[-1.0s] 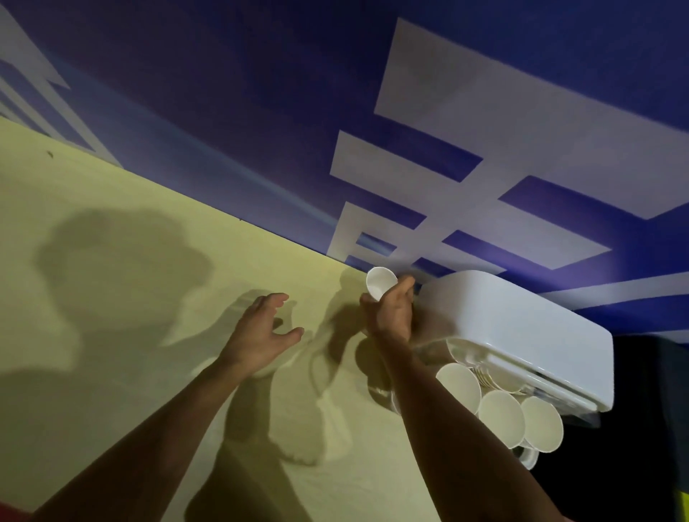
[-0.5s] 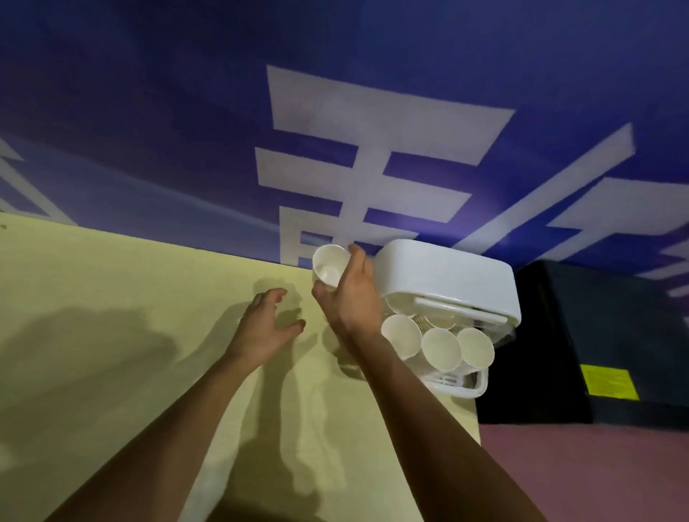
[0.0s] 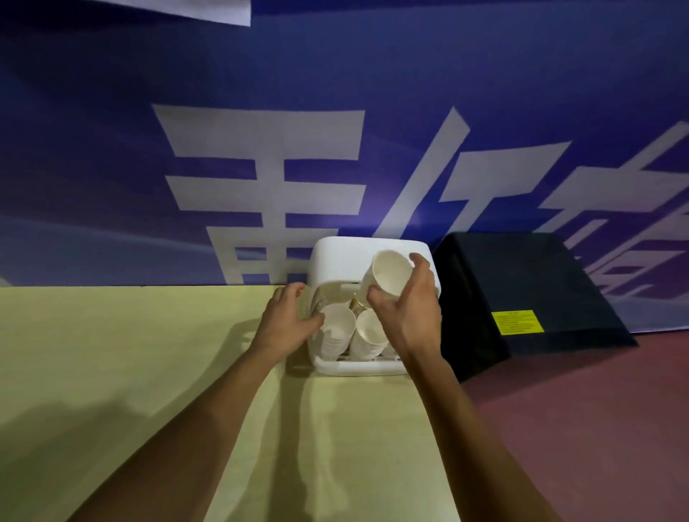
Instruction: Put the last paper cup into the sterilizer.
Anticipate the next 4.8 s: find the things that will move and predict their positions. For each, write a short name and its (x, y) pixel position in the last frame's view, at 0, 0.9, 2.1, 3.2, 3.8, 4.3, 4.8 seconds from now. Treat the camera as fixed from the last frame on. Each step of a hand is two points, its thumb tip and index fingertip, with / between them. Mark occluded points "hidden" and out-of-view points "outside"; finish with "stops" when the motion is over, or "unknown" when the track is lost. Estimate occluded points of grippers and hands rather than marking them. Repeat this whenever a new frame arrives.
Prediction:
white paper cup: (386, 277) (419, 319) (411, 319) (408, 321) (415, 312) stops
left hand: (325, 314)/(303, 283) (345, 333)/(318, 299) (348, 334)/(319, 299) (352, 337)/(326, 314) (355, 337)/(330, 305) stops
right hand: (371, 285)/(411, 253) (410, 334)/(435, 299) (400, 329)/(424, 310) (402, 329)/(421, 311) (368, 342)/(385, 320) (370, 344)/(387, 313) (374, 342)/(389, 313)

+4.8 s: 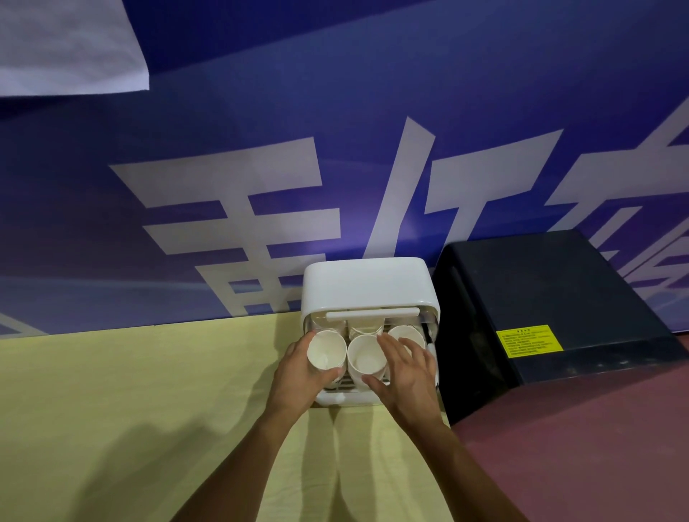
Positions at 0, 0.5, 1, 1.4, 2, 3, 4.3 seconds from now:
clear sterilizer lid with white handle: (370, 315) (370, 315) (370, 315) (370, 315) (371, 319) (372, 338) (371, 355)
left hand: (342, 368)/(314, 331) (340, 366)/(315, 333) (338, 367)/(315, 333) (340, 368)/(321, 334) (334, 353)/(309, 319) (330, 386)/(307, 342) (340, 398)/(305, 349)
right hand: (364, 373)/(381, 339) (359, 375)/(373, 342) (358, 363)/(374, 337) (365, 360)/(379, 337) (414, 347)/(423, 321) (407, 390)/(424, 358) (392, 428)/(418, 390)

